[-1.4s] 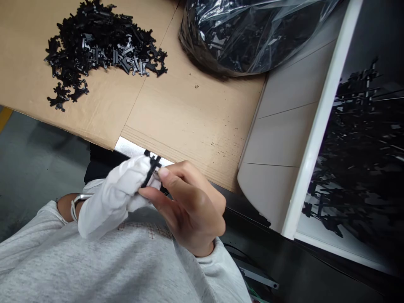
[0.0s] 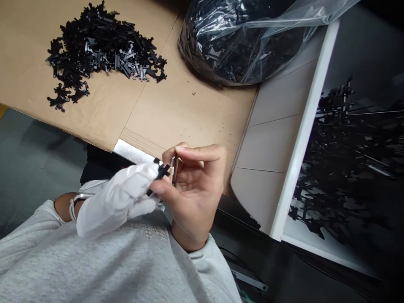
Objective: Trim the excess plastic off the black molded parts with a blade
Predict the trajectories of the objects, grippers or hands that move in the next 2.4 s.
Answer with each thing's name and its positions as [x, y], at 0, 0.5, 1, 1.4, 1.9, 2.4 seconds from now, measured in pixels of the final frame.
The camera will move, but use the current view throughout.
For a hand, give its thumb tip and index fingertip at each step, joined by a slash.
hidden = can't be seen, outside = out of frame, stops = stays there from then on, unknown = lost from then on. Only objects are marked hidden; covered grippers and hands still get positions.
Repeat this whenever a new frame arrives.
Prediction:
black molded plastic part: [160, 173] [151, 175] [166, 165] hidden hidden hidden
utility knife: [175, 171] [168, 176] [190, 181] [231, 192] [226, 208] [191, 181]
right hand: [153, 177]/[177, 161] [161, 168]/[169, 160] [176, 158]/[190, 155] [256, 154]/[232, 153] [245, 175]/[225, 171] [200, 157]/[199, 149]

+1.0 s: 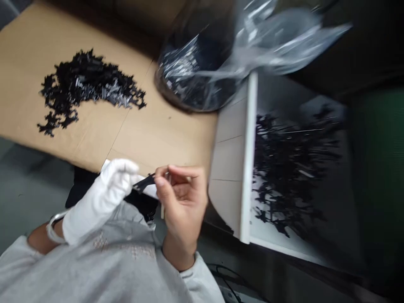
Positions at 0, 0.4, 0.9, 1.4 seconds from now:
utility knife: [165, 194] [198, 201] [198, 215] [171, 194]
right hand: [153, 175]/[164, 172] [208, 170]/[197, 168] [208, 186]/[196, 183] [176, 172]/[176, 165]

